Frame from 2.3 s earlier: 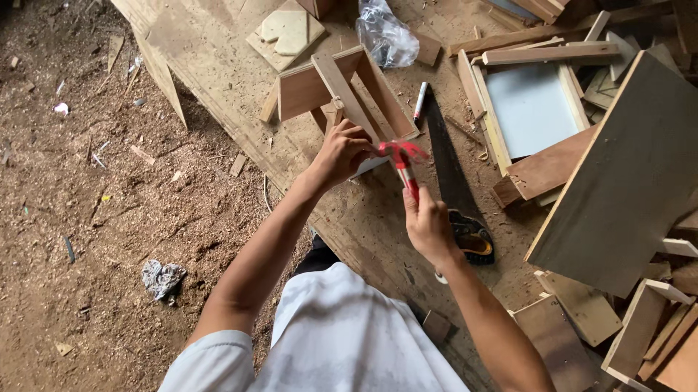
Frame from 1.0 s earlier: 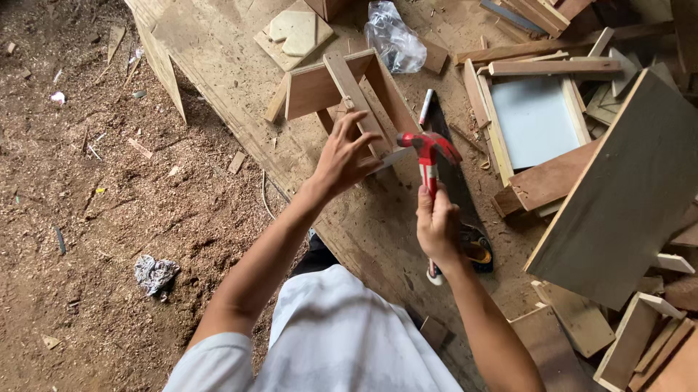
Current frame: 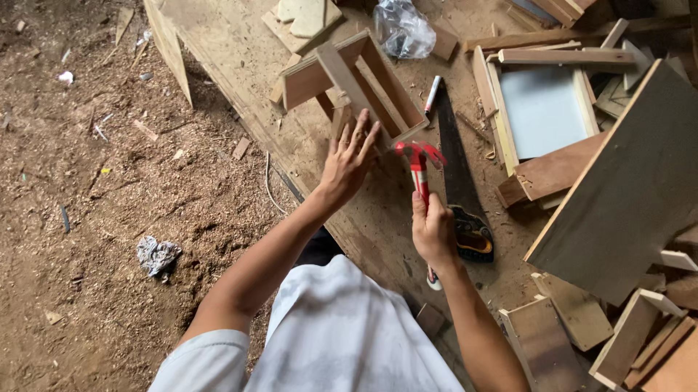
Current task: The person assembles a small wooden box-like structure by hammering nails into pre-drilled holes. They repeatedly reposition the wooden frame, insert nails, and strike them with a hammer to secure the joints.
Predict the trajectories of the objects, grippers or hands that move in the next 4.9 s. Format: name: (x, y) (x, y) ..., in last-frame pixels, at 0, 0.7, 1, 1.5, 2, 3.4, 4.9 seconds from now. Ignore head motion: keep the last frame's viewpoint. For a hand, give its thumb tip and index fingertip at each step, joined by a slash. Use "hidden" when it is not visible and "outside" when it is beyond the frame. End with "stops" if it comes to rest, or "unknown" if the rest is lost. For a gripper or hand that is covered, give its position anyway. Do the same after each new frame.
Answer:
red claw hammer: (422, 193) (438, 175) (448, 177) (422, 188) (427, 190) (452, 184) (434, 184)
left hand: (369, 160)/(377, 123) (363, 160)/(381, 124) (360, 157)/(383, 125) (362, 161)/(383, 127) (357, 163)/(382, 128) (372, 163)/(358, 154) (376, 163)/(382, 127)
right hand: (415, 195)/(420, 210) (430, 180)/(426, 181) (441, 180)/(435, 184) (427, 182)/(423, 190) (422, 187)/(420, 203) (452, 179)/(439, 195) (431, 176)/(423, 195)

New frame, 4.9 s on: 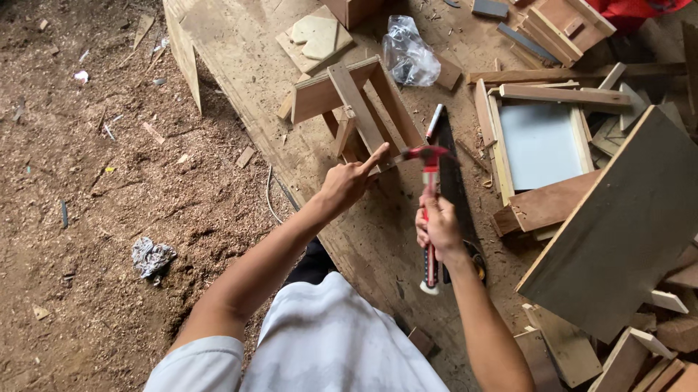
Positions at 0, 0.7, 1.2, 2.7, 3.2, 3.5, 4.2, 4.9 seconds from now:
red claw hammer: (431, 199) (433, 200) (426, 204) (437, 206) (442, 190) (437, 178) (418, 182) (463, 178)
left hand: (376, 177)/(384, 143) (375, 176)/(382, 143) (374, 177)/(381, 144) (379, 122)/(355, 144) (383, 123)/(389, 126) (382, 124)/(390, 128) (382, 126)/(390, 126) (382, 128)/(392, 133)
right hand: (428, 192)/(420, 210) (428, 200)/(424, 211) (420, 209)/(414, 216) (439, 198)/(428, 212) (445, 181)/(430, 195) (436, 171)/(424, 187) (420, 177)/(415, 193) (447, 182)/(436, 191)

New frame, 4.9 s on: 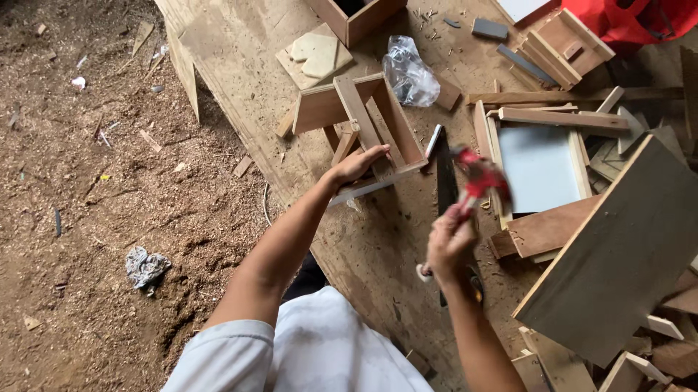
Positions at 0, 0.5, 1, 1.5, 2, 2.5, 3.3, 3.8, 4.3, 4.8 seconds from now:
red claw hammer: (464, 207) (468, 189) (439, 202) (413, 210) (407, 218) (405, 219) (449, 218) (432, 218) (412, 220) (408, 225)
small wooden box frame with slats: (359, 134) (357, 134) (351, 142) (367, 149) (365, 148) (364, 147) (375, 142) stops
left hand: (381, 145)/(391, 149) (379, 149)/(390, 147) (363, 155)/(349, 155) (374, 159)/(353, 181) (372, 159)/(357, 180) (368, 157)/(359, 146) (377, 154)/(369, 144) (382, 153)/(366, 164) (380, 151)/(364, 162) (379, 152)/(376, 147)
right hand: (447, 211)/(436, 218) (462, 196)/(450, 210) (430, 194)/(432, 215) (411, 193)/(413, 217) (400, 203)/(407, 227) (397, 205)/(405, 228) (437, 220)/(425, 230) (428, 215)/(418, 231) (412, 211)/(405, 234) (407, 222)/(406, 231)

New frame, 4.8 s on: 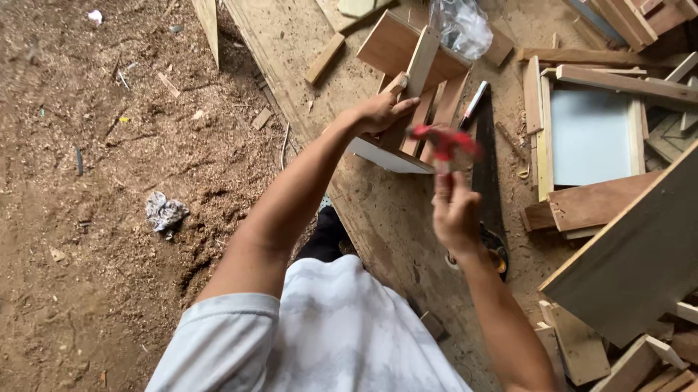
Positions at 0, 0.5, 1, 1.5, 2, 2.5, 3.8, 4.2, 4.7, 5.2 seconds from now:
red claw hammer: (444, 181) (476, 173) (479, 187) (434, 194) (419, 191) (440, 194) (451, 186) (432, 183) (463, 176) (438, 190)
left hand: (415, 102)/(410, 97) (421, 100)/(415, 86) (422, 99)/(410, 85) (419, 101)/(411, 92) (415, 102)/(410, 99) (415, 95)/(404, 79) (418, 95)/(408, 89) (417, 92)/(410, 87) (419, 91)/(409, 84) (419, 93)/(413, 80)
right hand: (445, 177)/(440, 187) (467, 178)/(456, 190) (473, 183)/(452, 193) (428, 185)/(420, 185) (418, 185)/(414, 194) (451, 185)/(432, 197) (451, 180)/(440, 203) (431, 180)/(428, 193) (459, 174)/(448, 191) (440, 174)/(428, 197)

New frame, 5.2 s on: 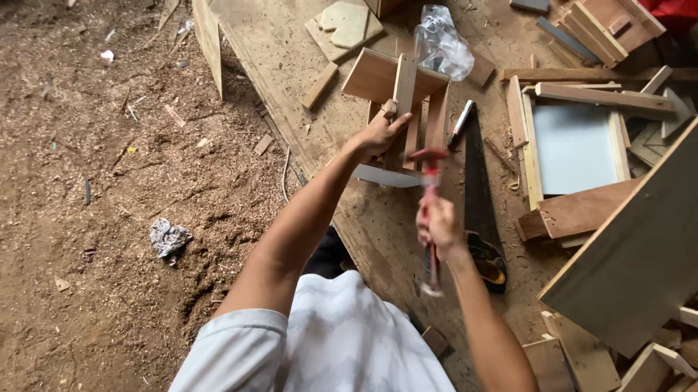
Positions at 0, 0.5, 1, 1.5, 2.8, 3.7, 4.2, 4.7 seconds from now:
red claw hammer: (431, 204) (449, 193) (457, 194) (474, 200) (410, 205) (460, 216) (447, 213) (416, 203)
left hand: (408, 115)/(403, 104) (409, 114)/(402, 106) (407, 117)/(401, 110) (407, 114)/(401, 114) (402, 114)/(400, 109) (399, 127)/(391, 135) (369, 159)/(358, 153) (372, 162)/(363, 156)
right hand: (432, 188)/(422, 211) (447, 191)/(440, 205) (451, 197)/(445, 195) (453, 200)/(443, 210) (419, 203)/(414, 207) (452, 214)/(444, 227) (429, 207)/(423, 209) (416, 200)/(412, 204)

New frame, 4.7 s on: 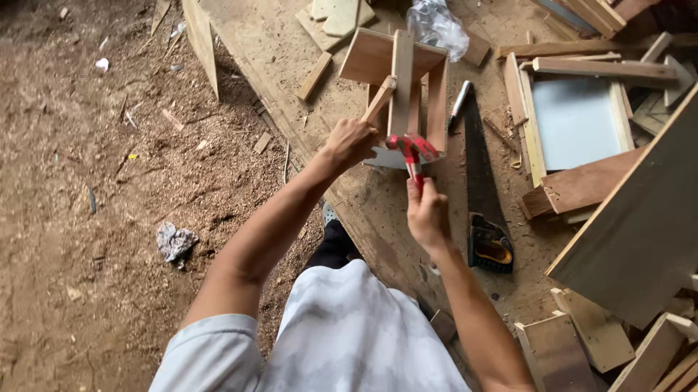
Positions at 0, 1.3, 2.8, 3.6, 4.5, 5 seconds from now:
red claw hammer: (417, 183) (455, 173) (456, 190) (440, 195) (455, 178) (453, 161)
small wooden box frame with slats: (397, 99) (392, 98) (393, 101) (380, 92) (381, 124) (398, 105)
left hand: (370, 148)/(361, 142) (373, 141)/(362, 141) (367, 146)/(359, 145) (372, 143)/(365, 148) (426, 188)/(421, 162) (356, 127)/(333, 102)
right hand: (416, 180)/(413, 185) (447, 181)/(449, 171) (426, 180)/(426, 197) (433, 196)/(430, 203) (424, 176)/(443, 172) (422, 159)/(447, 159)

